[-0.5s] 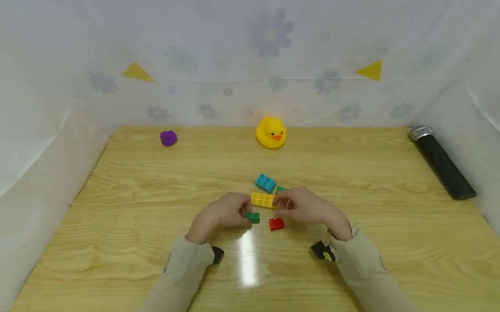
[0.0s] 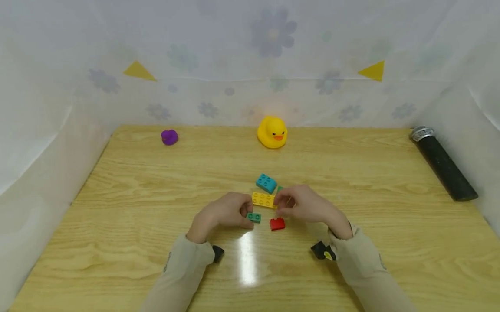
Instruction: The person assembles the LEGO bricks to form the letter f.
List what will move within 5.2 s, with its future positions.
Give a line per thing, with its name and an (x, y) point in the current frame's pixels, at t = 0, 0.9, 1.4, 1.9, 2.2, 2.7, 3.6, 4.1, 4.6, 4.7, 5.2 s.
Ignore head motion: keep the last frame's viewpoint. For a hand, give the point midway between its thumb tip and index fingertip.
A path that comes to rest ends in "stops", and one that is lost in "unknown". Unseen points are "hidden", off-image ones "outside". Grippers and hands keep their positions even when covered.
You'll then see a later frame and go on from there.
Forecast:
small red LEGO brick: (277, 224) (275, 224) (276, 225) (276, 225) (275, 225) (275, 223) (274, 222) (272, 221) (269, 209) stops
right hand: (278, 210) (276, 224) (276, 225) (276, 226) (274, 226) (275, 226) (275, 227) (272, 224) (269, 214) (268, 212) (265, 209)

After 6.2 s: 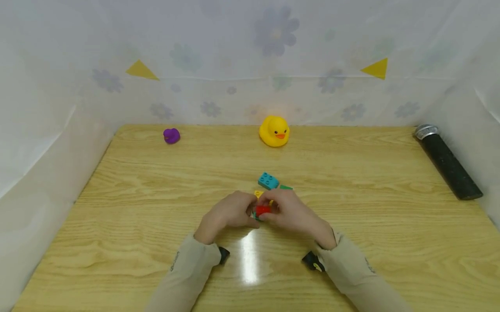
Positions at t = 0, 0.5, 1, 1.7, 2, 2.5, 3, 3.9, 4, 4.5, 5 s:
right hand: (261, 213) (261, 214) (260, 215) (265, 217) (264, 217) (264, 218) (264, 218) (264, 222) (264, 222) (271, 213) (282, 193)

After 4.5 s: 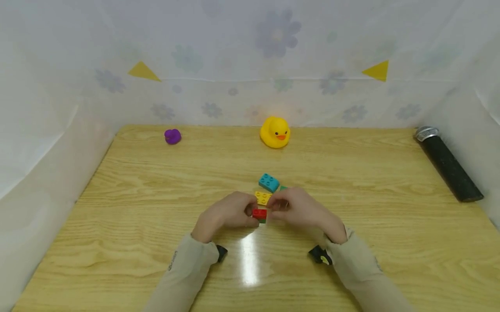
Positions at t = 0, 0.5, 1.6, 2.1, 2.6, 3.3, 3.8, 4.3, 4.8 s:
left hand: (258, 220) (258, 218) (258, 218) (261, 216) (263, 212) (271, 218) (265, 218) (258, 221) (258, 222)
right hand: (271, 214) (282, 194) (275, 201) stops

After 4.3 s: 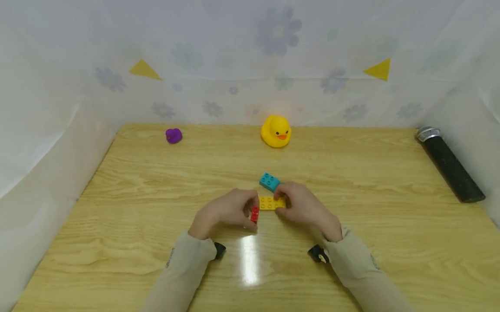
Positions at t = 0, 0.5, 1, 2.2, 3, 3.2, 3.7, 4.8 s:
left hand: (259, 220) (259, 221) (259, 220) (263, 213) (262, 215) (262, 214) (262, 213) (263, 208)
right hand: (279, 206) (275, 205) (275, 206) (274, 197) (269, 203) stops

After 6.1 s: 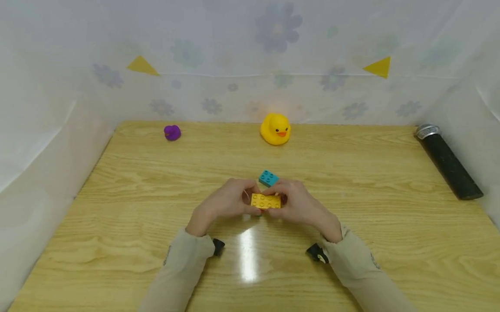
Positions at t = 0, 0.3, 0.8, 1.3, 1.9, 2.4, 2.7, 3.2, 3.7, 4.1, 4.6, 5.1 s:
small green LEGO brick: hidden hidden hidden hidden (286, 181) hidden hidden hidden (286, 184) (284, 186) (281, 192) (282, 196)
right hand: (267, 203) (266, 201) (266, 203) (267, 204) (266, 205) (269, 207) (269, 207) (280, 192) (289, 181) (290, 187) (285, 193) (282, 198)

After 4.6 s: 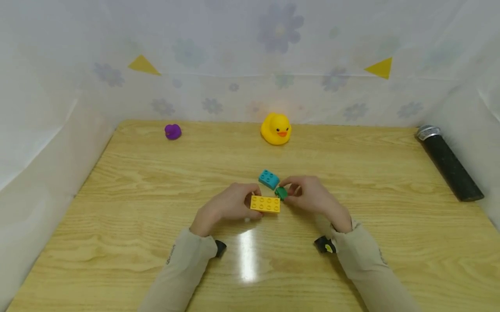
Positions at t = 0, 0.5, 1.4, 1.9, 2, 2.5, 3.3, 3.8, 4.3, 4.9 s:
small green LEGO brick: (281, 192) (282, 196) (284, 184) (283, 183) (281, 182) (267, 195) (263, 201) stops
right hand: (286, 193) (283, 199) (282, 185) (282, 184) (281, 183) (267, 196) (263, 203) stops

